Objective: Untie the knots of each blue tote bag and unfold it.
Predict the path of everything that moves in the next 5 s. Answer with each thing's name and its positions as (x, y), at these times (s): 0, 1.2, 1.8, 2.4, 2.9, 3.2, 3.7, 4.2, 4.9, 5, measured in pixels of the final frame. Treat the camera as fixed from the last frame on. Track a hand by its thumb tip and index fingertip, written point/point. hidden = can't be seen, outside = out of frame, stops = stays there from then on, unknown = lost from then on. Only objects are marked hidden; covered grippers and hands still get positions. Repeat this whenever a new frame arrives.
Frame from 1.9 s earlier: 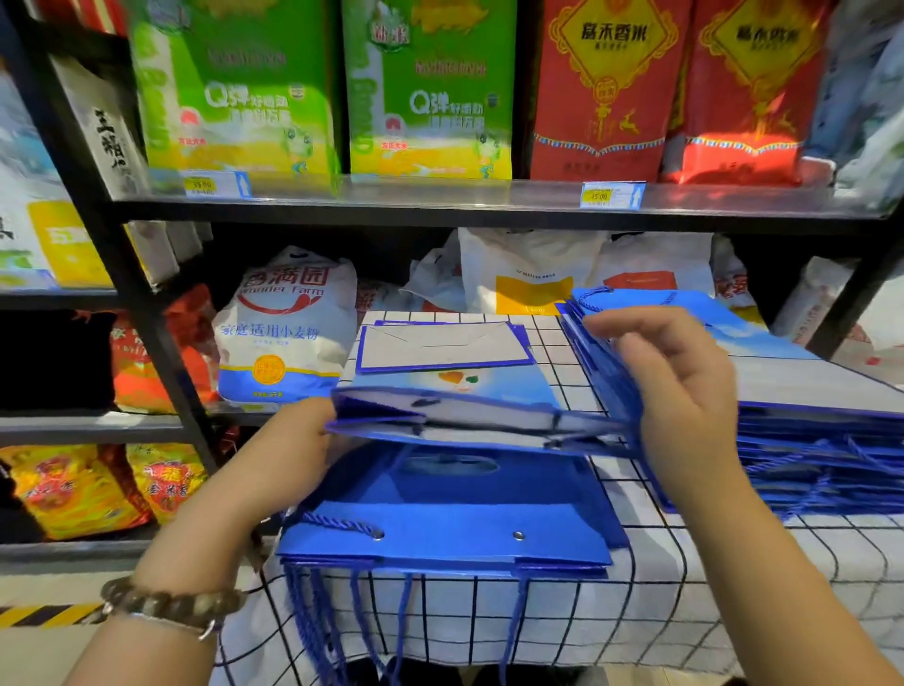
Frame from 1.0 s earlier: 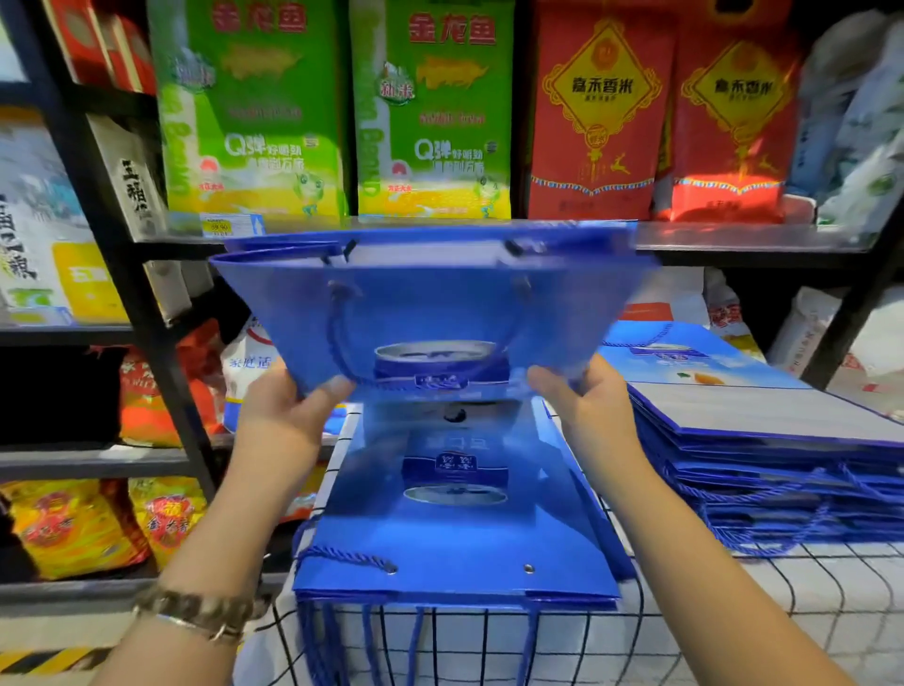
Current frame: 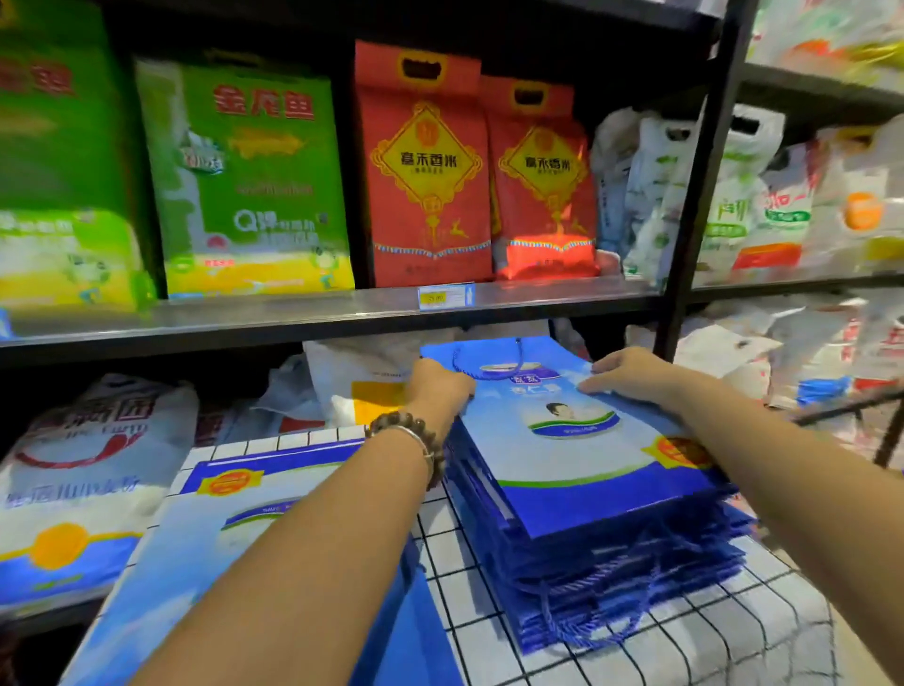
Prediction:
blue paper tote bag with rope handles: (558, 424) (535, 449) stops
blue paper tote bag with rope handles: (226, 545) (226, 545) (226, 545) (226, 545) (250, 610) (261, 611) (254, 589) (248, 592) (247, 603) (244, 604)
left hand: (464, 394)/(459, 389) (530, 460)/(513, 455) (249, 620)/(272, 601) outside (124, 617)/(199, 558) (192, 564)/(218, 518) outside/(298, 604) (310, 673)/(315, 568) outside outside
right hand: (578, 388)/(602, 387) (539, 479)/(543, 453) outside/(226, 675) outside/(220, 655) outside outside (328, 555)/(321, 603) (310, 677)/outside outside outside

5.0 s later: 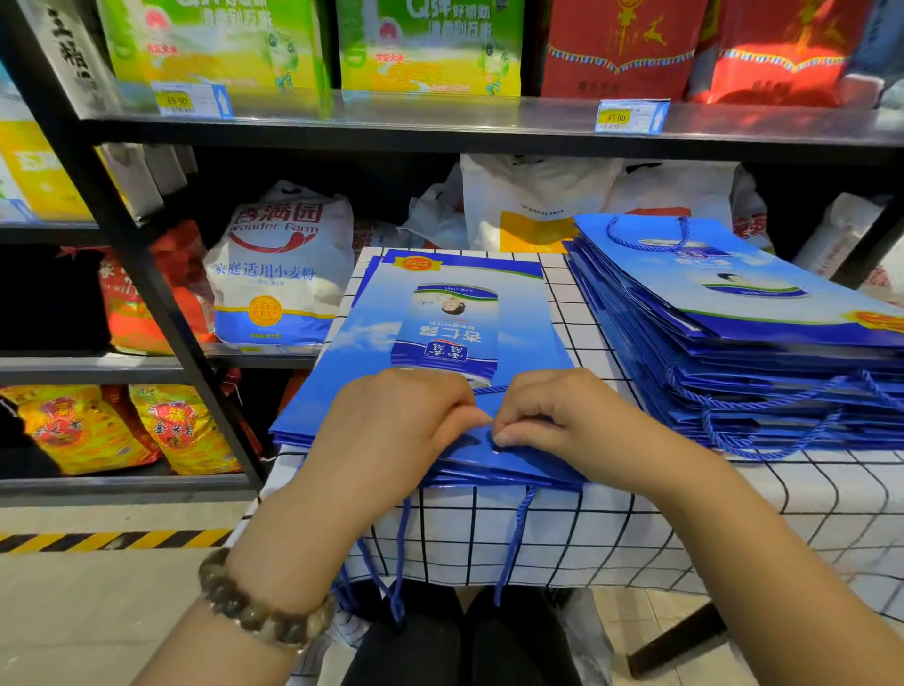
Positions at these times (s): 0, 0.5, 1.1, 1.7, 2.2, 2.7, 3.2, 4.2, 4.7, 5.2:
blue paper tote bag with rope handles: (445, 347) (445, 344) (447, 338) (447, 336) (443, 339) (412, 222) (464, 315) (477, 326) (489, 319) (501, 319)
left hand: (499, 396)/(476, 402) (465, 445)/(492, 463) (505, 440)/(488, 478) (488, 362)/(489, 358) (517, 379)/(514, 368) (349, 181)/(362, 143) (421, 373)/(423, 353) (581, 459)/(537, 489) (413, 303)/(423, 343) (464, 341)/(468, 306)
right hand: (481, 430)/(482, 437) (513, 442)/(473, 420) (527, 424)/(517, 416) (531, 447)/(542, 442) (547, 362)/(559, 306) (422, 446)/(483, 278) (549, 379)/(558, 343) (564, 340)/(583, 281) (610, 296)/(636, 251) (445, 388)/(450, 373)

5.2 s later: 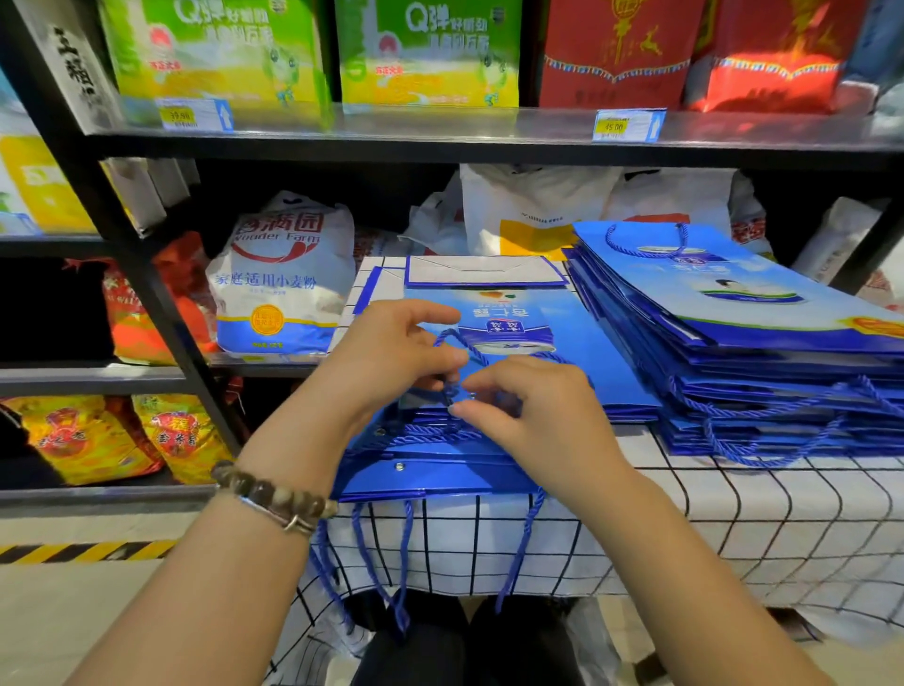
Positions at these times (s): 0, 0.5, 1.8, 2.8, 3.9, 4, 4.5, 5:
blue paper tote bag with rope handles: (501, 328) (497, 324) (504, 325) (499, 334) (505, 329) (494, 325) (441, 339) (433, 247)
left hand: (465, 352)/(469, 316) (476, 350)/(464, 317) (488, 372)/(515, 311) (489, 370)/(495, 316) (424, 339)/(423, 316) (416, 330)/(413, 316) (332, 359)/(356, 324) (347, 319)/(351, 311)
right hand: (447, 399)/(452, 384) (473, 366)/(481, 378) (507, 369)/(519, 369) (489, 395)/(499, 397) (499, 387)/(488, 382) (501, 374)/(486, 370) (578, 374)/(540, 323) (528, 256)/(556, 313)

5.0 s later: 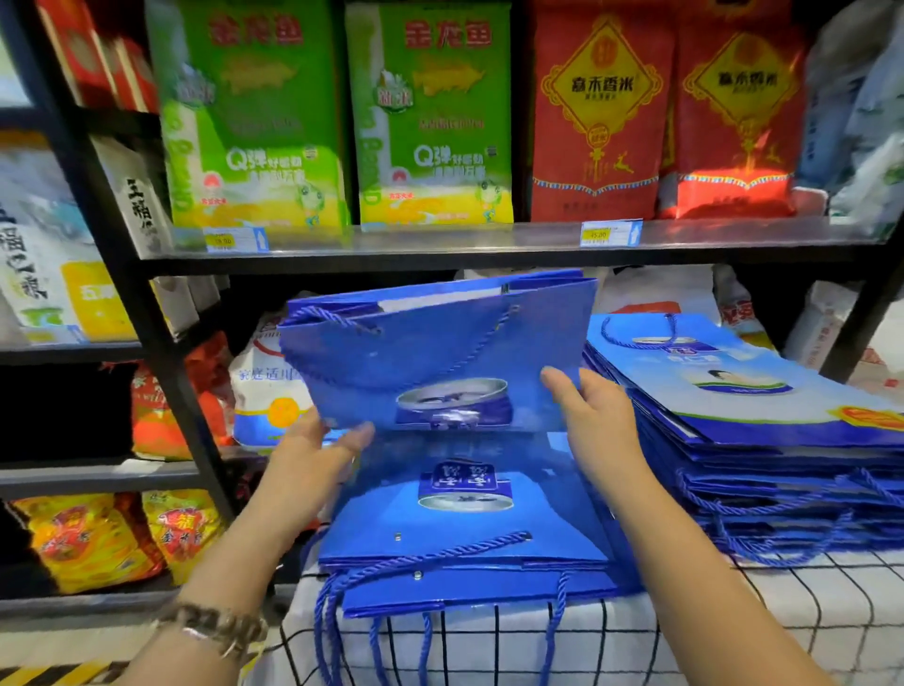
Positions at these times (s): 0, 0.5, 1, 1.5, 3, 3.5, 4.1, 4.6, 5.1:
blue paper tote bag with rope handles: (445, 361) (468, 287) (744, 328) (742, 380) (709, 368) stops
blue paper tote bag with rope handles: (463, 481) (463, 481) (463, 481) (463, 481) (463, 481) (463, 481) (480, 458) (497, 464) (481, 454)
left hand: (366, 422)/(370, 415) (382, 235)/(320, 178) (639, 281)/(616, 246) (654, 325)/(618, 320) (516, 476)/(511, 449) (428, 523)/(436, 495) (415, 547)/(408, 568) (481, 393)/(500, 383) (415, 478)/(426, 466)
right hand: (530, 362)/(559, 412) (555, 255)/(592, 228) (763, 278)/(808, 251) (775, 345)/(834, 358) (563, 438)/(545, 422) (474, 518)/(454, 489) (524, 540)/(502, 513) (384, 587)/(427, 592) (461, 505)/(464, 495)

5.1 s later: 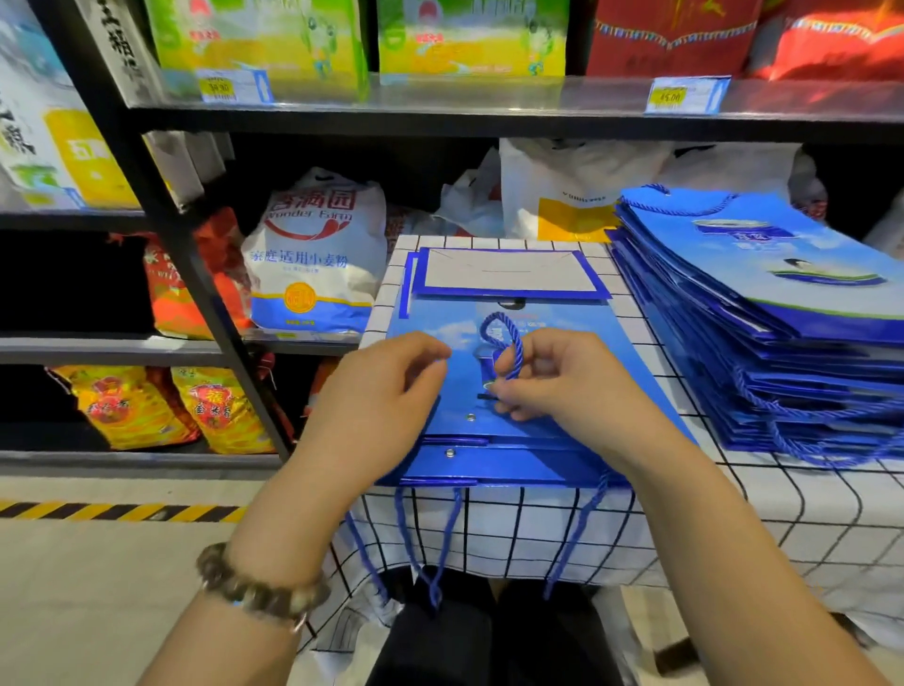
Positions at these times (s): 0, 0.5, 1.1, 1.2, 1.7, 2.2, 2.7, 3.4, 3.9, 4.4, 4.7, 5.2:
blue paper tote bag with rope handles: (516, 339) (501, 334) (508, 332) (508, 330) (512, 331) (516, 329) (517, 335) (527, 371) (521, 363) (500, 270) (471, 335) (498, 358)
left hand: (443, 358)/(454, 348) (460, 419)/(453, 398) (430, 391)/(458, 369) (428, 387)/(451, 370) (463, 371)/(428, 379) (474, 380)/(459, 388) (487, 382)/(482, 360) (383, 342)/(402, 340) (378, 327)/(396, 339) (554, 409)/(538, 278) (524, 432)/(528, 346) (511, 468)/(521, 442)
right hand: (491, 389)/(496, 378) (466, 392)/(469, 383) (447, 373)/(440, 347) (461, 368)/(431, 351) (484, 386)/(442, 334) (498, 386)/(462, 357) (501, 413)/(505, 406) (453, 503)/(469, 448) (443, 365)/(438, 339) (606, 274)/(666, 191) (599, 383)/(594, 360) (500, 428)/(502, 402)

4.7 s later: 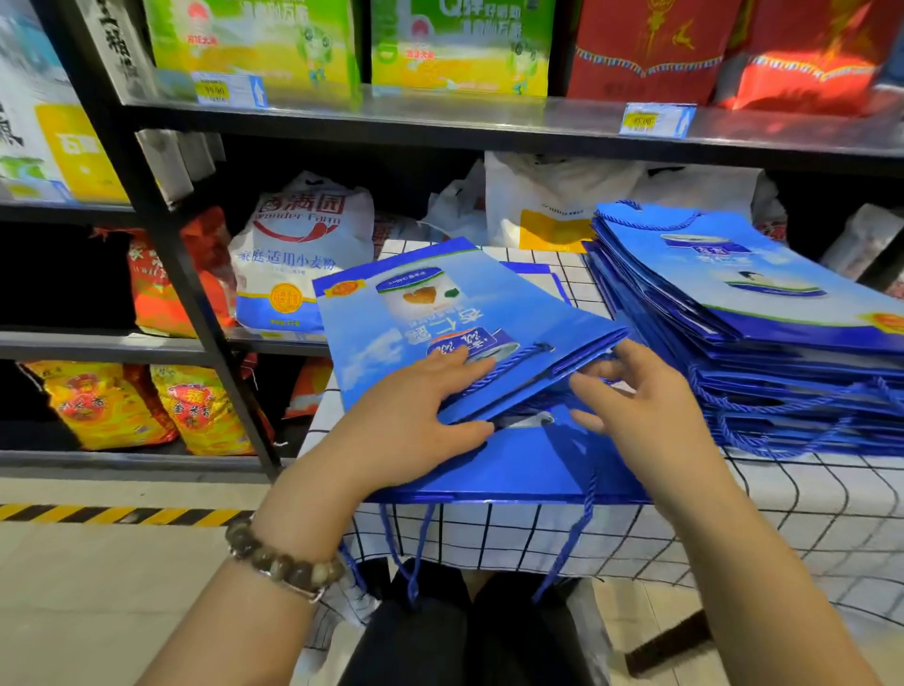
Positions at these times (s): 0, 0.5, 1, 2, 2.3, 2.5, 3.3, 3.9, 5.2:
blue paper tote bag with rope handles: (452, 332) (476, 354) (479, 352) (477, 351) (477, 351) (475, 348) (474, 346) (482, 345) (474, 267)
left hand: (498, 422)/(504, 343) (485, 453)/(495, 431) (448, 342)/(456, 349) (474, 458)/(463, 419) (474, 453)/(462, 417) (462, 420)/(452, 420) (466, 427)/(450, 406) (454, 376)/(466, 341) (342, 259)/(350, 295)
right hand: (567, 376)/(563, 356) (476, 417)/(479, 395) (496, 384)/(504, 407) (483, 427)/(459, 408) (475, 414)/(441, 403) (468, 403)/(422, 378) (474, 398)/(438, 361) (481, 429)/(475, 428) (542, 311)/(567, 272)

